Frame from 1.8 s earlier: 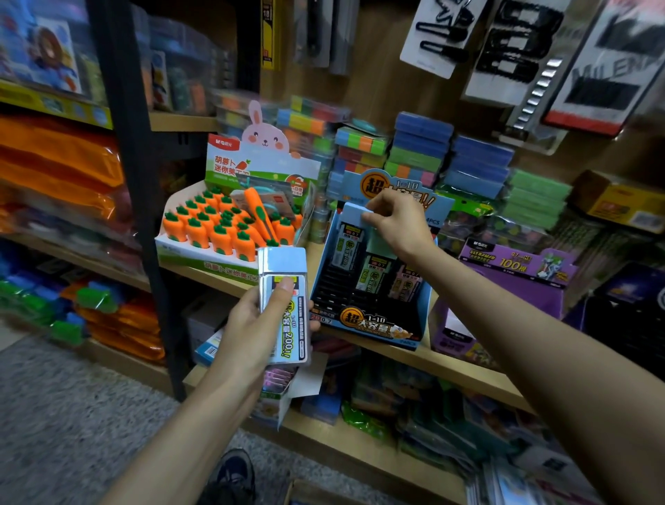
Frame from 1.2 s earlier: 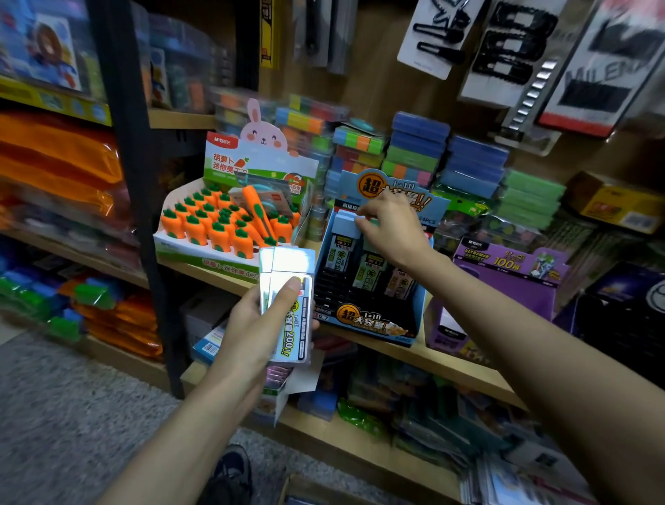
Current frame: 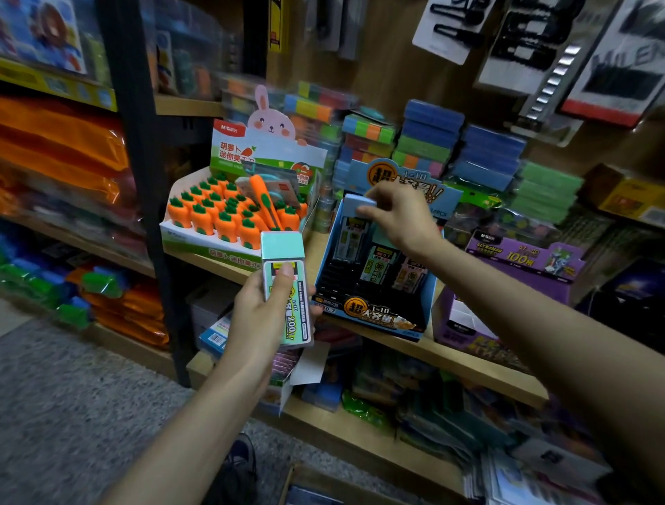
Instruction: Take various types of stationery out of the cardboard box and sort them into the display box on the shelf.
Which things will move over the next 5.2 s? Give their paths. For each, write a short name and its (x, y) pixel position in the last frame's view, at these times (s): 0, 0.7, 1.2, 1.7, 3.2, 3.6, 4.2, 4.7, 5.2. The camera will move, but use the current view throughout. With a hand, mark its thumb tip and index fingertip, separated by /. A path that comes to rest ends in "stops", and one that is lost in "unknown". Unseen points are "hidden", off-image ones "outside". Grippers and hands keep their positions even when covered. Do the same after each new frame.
mint green wide pencil lead case: (287, 288) (300, 291) (361, 286) (389, 248) (375, 262) stops
pink wide pencil lead case: hidden hidden (315, 293) (308, 291) (420, 265) (417, 271) (412, 278) stops
left hand: (287, 261)/(300, 264) (306, 267)/(313, 268) (328, 276)/(333, 278) (311, 271)/(321, 272) (364, 318)/(353, 281) (361, 318)/(354, 282) (363, 414)/(363, 403) outside outside
right hand: (356, 206)/(361, 203) (354, 208)/(356, 208) (386, 242)/(385, 247) (406, 219)/(408, 214) (432, 252)/(435, 240) (426, 260)/(432, 251) (462, 380)/(460, 359) outside outside

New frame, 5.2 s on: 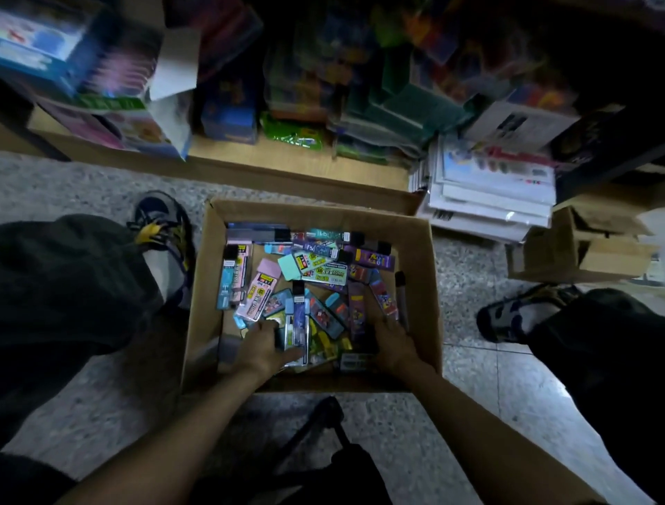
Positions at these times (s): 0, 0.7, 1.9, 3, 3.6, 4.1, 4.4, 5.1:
light blue wide pencil lead case: (361, 361) (355, 365) (455, 274) hidden outside outside stops
teal cartoon pencil lead case with red label: hidden hidden (383, 247) hidden hidden hidden hidden outside
light blue wide pencil lead case: hidden hidden (365, 295) outside hidden hidden hidden hidden
left hand: (304, 348)/(278, 338) (305, 330)/(288, 325) (387, 238)/(401, 243) unknown
right hand: (369, 353)/(372, 315) (357, 364)/(357, 351) (450, 250)/(431, 247) unknown

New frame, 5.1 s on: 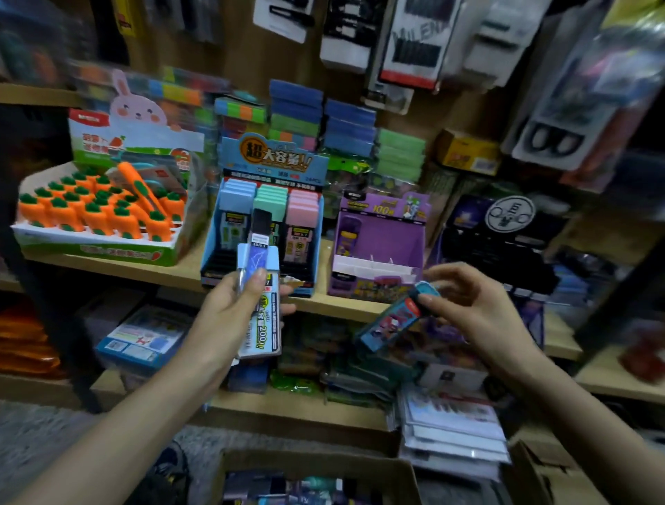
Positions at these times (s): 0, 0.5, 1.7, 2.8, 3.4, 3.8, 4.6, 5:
teal cartoon pencil lead case with red label: (396, 318) (433, 250) (368, 242) stops
slim blue-violet lead tube with black cap: (256, 253) (319, 248) (447, 277) (507, 302) hidden hidden hidden hidden
light blue wide pencil lead case: (259, 303) (314, 294) (344, 293) (395, 321) (408, 318) (370, 244) (227, 218) (230, 228)
left hand: (263, 271)/(275, 268) (323, 265)/(332, 265) (360, 261)/(364, 267) (411, 294)/(418, 292) (421, 295)/(423, 289) (326, 269)/(313, 250) (220, 287)/(202, 262) (220, 283)/(205, 264)
right hand: (416, 299)/(421, 281) (451, 228)/(456, 221) (466, 247)/(470, 247) (516, 283)/(515, 269) (445, 280)/(439, 278) (389, 224)/(393, 215) (234, 198)/(237, 184) (243, 203)/(239, 190)

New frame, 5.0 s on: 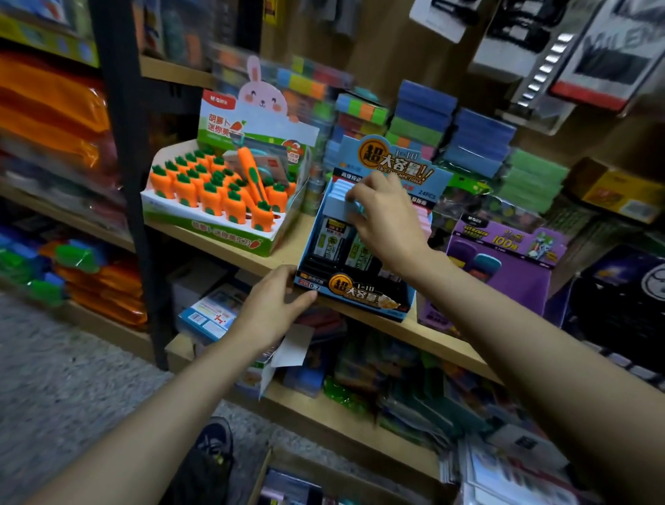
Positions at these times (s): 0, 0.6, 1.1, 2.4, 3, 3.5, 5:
pink wide pencil lead case: hidden outside outside outside outside outside (480, 478)
pink wide pencil lead case: hidden outside outside outside outside outside (432, 493)
left hand: (315, 287)/(301, 263) (347, 425)/(343, 403) outside outside outside outside outside
right hand: (353, 209)/(352, 194) (405, 413)/(399, 400) outside outside outside outside outside

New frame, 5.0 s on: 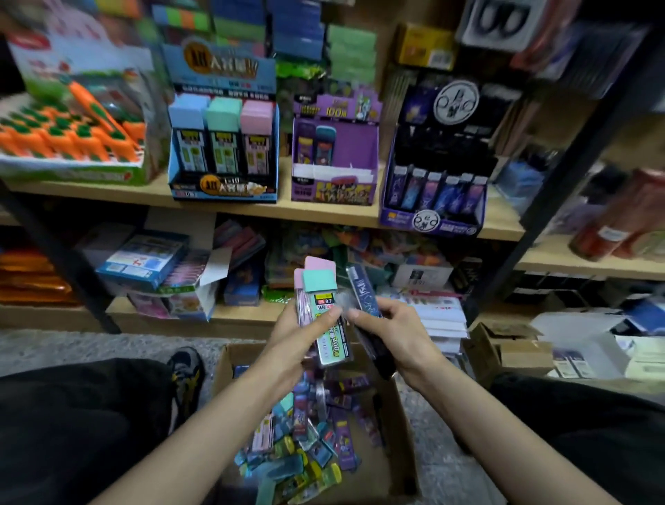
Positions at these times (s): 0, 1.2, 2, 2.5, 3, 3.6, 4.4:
mint green wide pencil lead case: (327, 317) (336, 181) (347, 189) (348, 178) (345, 188) (363, 198) (367, 197)
pink wide pencil lead case: (319, 267) (325, 142) (337, 147) (335, 138) (333, 153) (358, 157) (360, 156)
pink wide pencil lead case: (302, 295) (306, 161) (317, 170) (315, 161) (323, 169) (333, 179) (334, 179)
slim dark blue lead tube with black cap: (367, 302) (460, 228) (461, 200) stops
slim dark teal lead tube with black cap: (364, 333) (376, 200) (386, 210) (388, 198) (400, 189) (504, 169) (480, 191)
left hand: (339, 312)/(331, 294) (347, 173)/(343, 167) (356, 182)/(350, 172) (356, 173)/(351, 163) (351, 176)/(353, 177) (371, 196)/(367, 185) (373, 200)/(368, 191)
right hand: (345, 310)/(342, 312) (465, 206)/(471, 212) (474, 178)/(472, 176) (441, 183)/(435, 189) (403, 211)/(399, 195) (507, 167)/(505, 174) (488, 177)/(505, 174)

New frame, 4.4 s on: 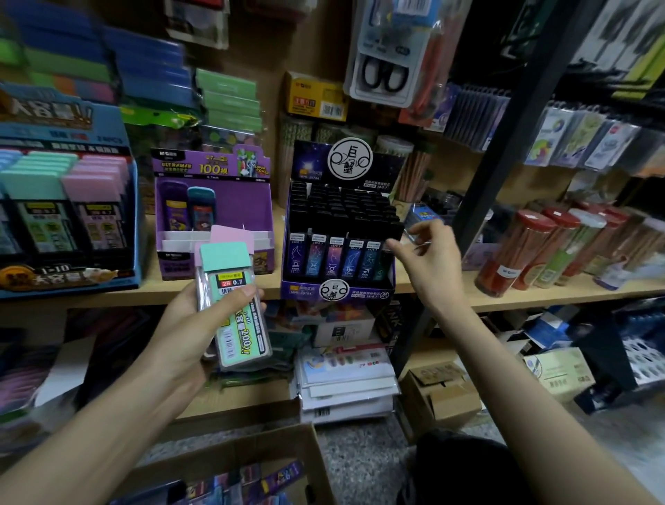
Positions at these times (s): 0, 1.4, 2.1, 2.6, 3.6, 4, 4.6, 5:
mint green wide pencil lead case: (235, 304) (28, 210) (2, 211) stops
pink wide pencil lead case: (233, 235) outside outside (41, 175) outside outside hidden hidden
pink wide pencil lead case: (201, 267) outside outside outside outside (69, 190) (78, 215) (88, 224)
left hand: (255, 291)/(253, 273) outside outside outside outside/(3, 252) (33, 259)/(12, 224) (36, 293)/(32, 258) (37, 292)/(26, 245)
right hand: (392, 238)/(408, 234) (26, 190)/(42, 177) outside (92, 154)/(93, 146) (33, 215)/(35, 236) (97, 168)/(97, 161) (97, 193)/(97, 184) (108, 205)/(112, 208)

